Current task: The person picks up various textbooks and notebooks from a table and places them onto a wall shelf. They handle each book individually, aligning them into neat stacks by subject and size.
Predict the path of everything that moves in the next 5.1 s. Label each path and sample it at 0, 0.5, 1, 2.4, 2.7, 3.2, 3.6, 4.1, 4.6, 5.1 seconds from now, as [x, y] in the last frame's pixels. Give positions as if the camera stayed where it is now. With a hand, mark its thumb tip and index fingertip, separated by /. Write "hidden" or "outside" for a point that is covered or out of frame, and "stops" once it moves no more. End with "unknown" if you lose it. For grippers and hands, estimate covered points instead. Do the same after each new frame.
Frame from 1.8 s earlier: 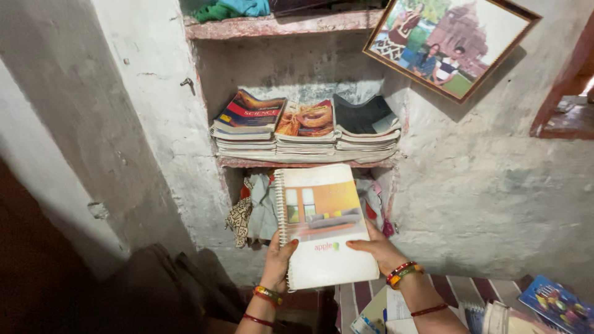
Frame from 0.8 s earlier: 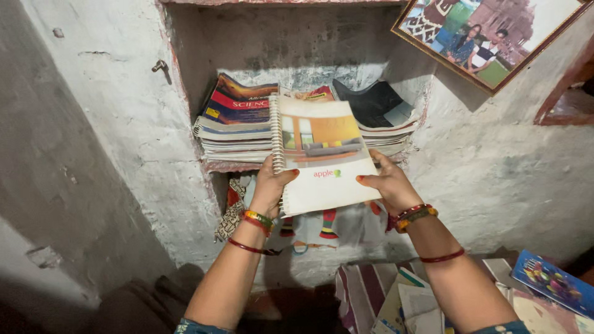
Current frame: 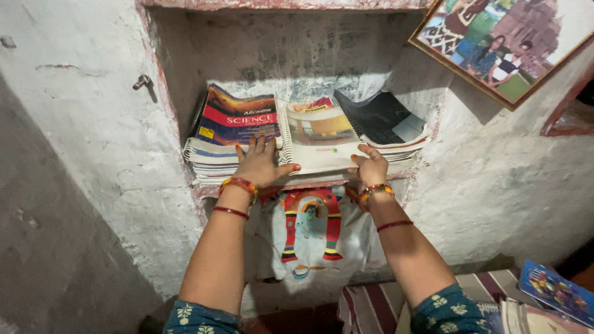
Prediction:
white spiral notebook with orange room picture: [321, 136] [318, 133] [317, 129] [319, 123] [318, 125] [317, 126] [317, 128] [315, 124] [320, 131] [320, 131]
left hand: [299, 169]/[273, 138] [298, 158]/[282, 132] [294, 147]/[286, 146] [301, 152]/[288, 132] [298, 154]/[288, 135] [299, 157]/[288, 136] [298, 157]/[288, 136] [298, 153]/[287, 132] [303, 169]/[282, 134] [334, 268]/[317, 234]
right hand: [355, 157]/[359, 148] [350, 147]/[357, 140] [346, 140]/[349, 141] [334, 163]/[344, 141] [330, 176]/[336, 147] [340, 152]/[353, 132] [345, 149]/[353, 139] [341, 159]/[355, 137] [325, 197]/[329, 168] [337, 252]/[334, 222]

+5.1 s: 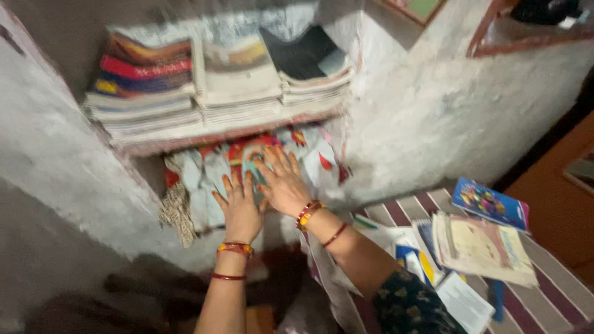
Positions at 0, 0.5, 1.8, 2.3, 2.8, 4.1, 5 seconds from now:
cream and teal Fancy notebook: [368, 232] [368, 232] [368, 232] [368, 232] [385, 248] [475, 310] outside
left hand: [266, 203]/[246, 175] [342, 282]/[332, 263] outside outside outside [368, 314]/[350, 299] outside
right hand: [263, 188]/[256, 161] [360, 247]/[356, 218] [378, 315]/[370, 293] [348, 300]/[342, 284] [345, 292]/[339, 287] [398, 231]/[376, 218] [297, 271]/[291, 260]

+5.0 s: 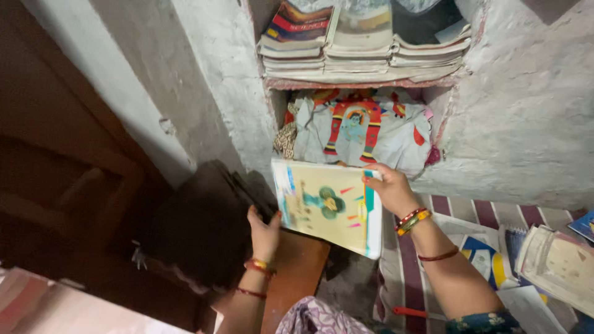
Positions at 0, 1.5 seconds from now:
cream and teal Fancy notebook: [328, 206] [371, 170]
left hand: [279, 212]/[258, 203] [346, 152]/[348, 143]
right hand: [363, 180]/[363, 172] [428, 173]/[404, 178]

